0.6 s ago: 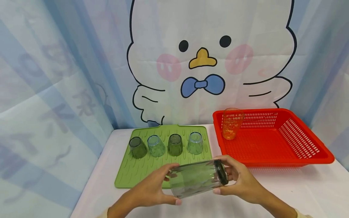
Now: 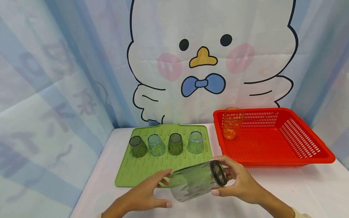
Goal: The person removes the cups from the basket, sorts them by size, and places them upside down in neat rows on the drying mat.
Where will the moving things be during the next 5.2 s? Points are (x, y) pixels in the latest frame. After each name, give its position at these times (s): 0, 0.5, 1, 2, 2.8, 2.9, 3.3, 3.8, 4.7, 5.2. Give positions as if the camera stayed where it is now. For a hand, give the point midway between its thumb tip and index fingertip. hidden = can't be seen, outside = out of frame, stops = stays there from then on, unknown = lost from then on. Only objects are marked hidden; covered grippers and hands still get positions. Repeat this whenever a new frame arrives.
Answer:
tall smoky gray glass: (197, 180) (199, 179) (196, 174) (166, 156) (145, 157) (144, 158) (143, 159) stops
left hand: (174, 182) (153, 178) (135, 170) (130, 172) stops
right hand: (212, 174) (210, 173) (202, 168) (163, 149) (144, 149) (143, 150) (141, 149) (139, 150) (150, 145) (185, 140)

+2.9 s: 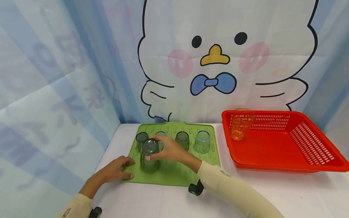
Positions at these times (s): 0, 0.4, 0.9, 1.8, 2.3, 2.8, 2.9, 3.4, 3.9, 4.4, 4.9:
tall yellow glass: (241, 125) (241, 125) (241, 125) (241, 125) (241, 125) (241, 125) (241, 125) (241, 125) (241, 125) (242, 125) (248, 119)
right hand: (150, 148) (148, 146) (146, 147) (157, 143) (193, 140) (236, 113) (239, 111) (244, 116) (244, 118) (244, 120) (250, 115)

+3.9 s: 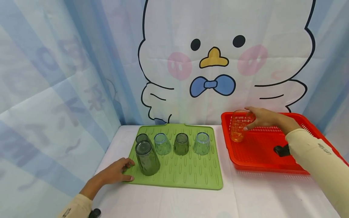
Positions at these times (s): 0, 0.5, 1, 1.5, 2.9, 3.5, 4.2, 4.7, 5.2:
tall yellow glass: (240, 126) (241, 126) (246, 121) (248, 126) (211, 185) (209, 188) (204, 184) stops
left hand: (136, 171) (136, 172) (136, 173) (150, 182) (206, 184) (208, 187) (202, 181) (199, 180) (193, 176)
right hand: (243, 119) (243, 121) (249, 116) (251, 123) (210, 183) (208, 188) (202, 198) (203, 197) (214, 191)

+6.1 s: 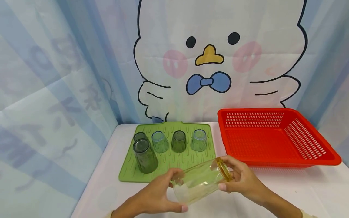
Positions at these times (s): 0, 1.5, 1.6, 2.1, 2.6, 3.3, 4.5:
tall yellow glass: (201, 180) (209, 172) (209, 171) (201, 167) (189, 157) (179, 153) (178, 153)
left hand: (186, 185) (137, 181) (136, 179) (136, 166) stops
right hand: (216, 173) (218, 164) (216, 164) (205, 158) (190, 147) (179, 146) (176, 145)

